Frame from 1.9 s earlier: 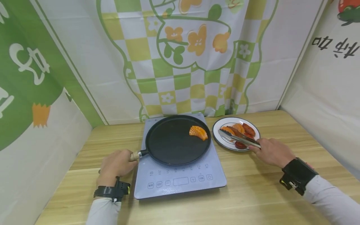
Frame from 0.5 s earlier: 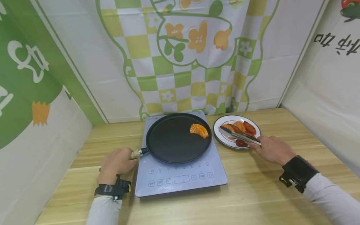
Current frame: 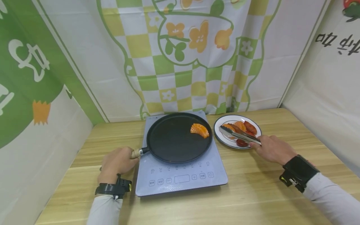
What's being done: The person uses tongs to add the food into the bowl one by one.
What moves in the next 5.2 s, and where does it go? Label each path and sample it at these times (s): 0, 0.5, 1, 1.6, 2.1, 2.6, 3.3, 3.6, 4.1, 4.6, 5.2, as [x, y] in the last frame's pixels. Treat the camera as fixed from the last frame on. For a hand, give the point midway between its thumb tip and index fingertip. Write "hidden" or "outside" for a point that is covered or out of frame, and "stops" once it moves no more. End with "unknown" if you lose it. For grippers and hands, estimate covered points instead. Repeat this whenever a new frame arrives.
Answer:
metal tongs: [243, 136] [242, 136] [242, 135] [242, 135] [241, 135] [241, 133] [242, 131] [242, 131] [241, 130] stops
orange salmon slice: [229, 128] [229, 128] [228, 127] [227, 127] [227, 127] [227, 125] [227, 123] [226, 122] [225, 121] [224, 120] [220, 120]
right hand: [247, 145] [246, 145] [245, 144] [245, 145] [245, 143] [244, 141] [246, 140] [245, 139] stops

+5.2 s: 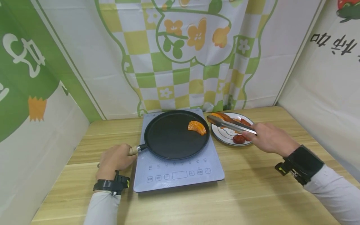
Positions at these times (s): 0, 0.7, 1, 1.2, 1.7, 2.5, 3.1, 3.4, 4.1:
metal tongs: [236, 126] [232, 128] [230, 129] [228, 129] [222, 132] [216, 135] [214, 138] stops
orange salmon slice: [218, 117] [212, 119] [211, 120] [209, 122] [202, 125] [197, 128] [195, 132] stops
right hand: [241, 135] [236, 136] [233, 135] [234, 138] [230, 141] [223, 143] [220, 145] stops

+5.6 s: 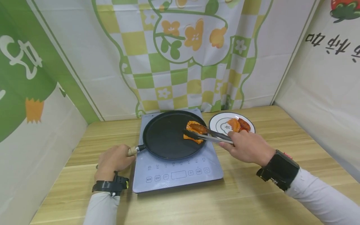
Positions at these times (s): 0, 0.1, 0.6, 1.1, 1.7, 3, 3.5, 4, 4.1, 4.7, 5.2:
metal tongs: [212, 136] [212, 136] [215, 135] [217, 136] [222, 135] [234, 136] [241, 136] [246, 138] [248, 139] [251, 141] [252, 141]
right hand: [219, 143] [219, 143] [222, 143] [224, 142] [228, 143] [241, 144] [248, 146] [255, 148] [257, 149] [260, 150] [262, 151]

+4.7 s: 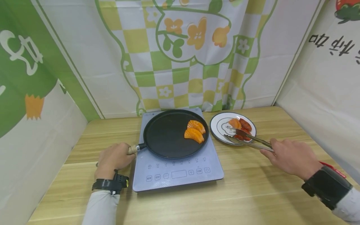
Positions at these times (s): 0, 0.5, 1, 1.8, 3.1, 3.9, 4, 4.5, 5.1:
metal tongs: [253, 142] [253, 142] [254, 141] [252, 141] [250, 142] [249, 142] [248, 141] [246, 141] [245, 141]
reddish-brown chicken wing: [238, 137] [238, 137] [238, 137] [237, 134] [235, 134] [233, 134] [232, 134] [230, 132] [228, 131]
right hand: [261, 151] [263, 152] [262, 151] [260, 152] [256, 151] [252, 153] [252, 153] stops

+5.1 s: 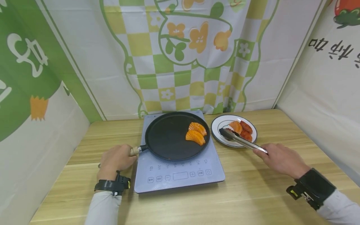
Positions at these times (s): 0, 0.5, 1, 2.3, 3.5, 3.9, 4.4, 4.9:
metal tongs: [246, 142] [245, 141] [244, 140] [241, 139] [235, 137] [232, 138] [226, 143] [220, 146]
reddish-brown chicken wing: [229, 133] [227, 131] [226, 130] [221, 129] [216, 125] [213, 127] [206, 133] [200, 137]
right hand: [251, 153] [250, 152] [250, 151] [249, 152] [243, 148] [241, 150] [236, 155] [230, 157]

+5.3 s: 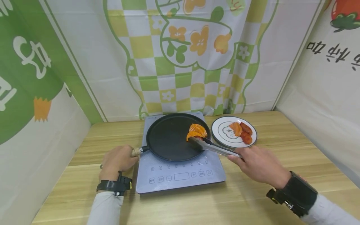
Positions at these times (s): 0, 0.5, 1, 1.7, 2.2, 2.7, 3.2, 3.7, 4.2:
metal tongs: [217, 148] [215, 147] [214, 147] [212, 147] [210, 150] [210, 152] [210, 151] [213, 150] [216, 150]
reddish-brown chicken wing: [197, 140] [195, 140] [193, 140] [192, 141] [190, 144] [188, 149] stops
right hand: [226, 158] [222, 156] [221, 155] [220, 156] [218, 159] [218, 161] [219, 161] [221, 160] [225, 161]

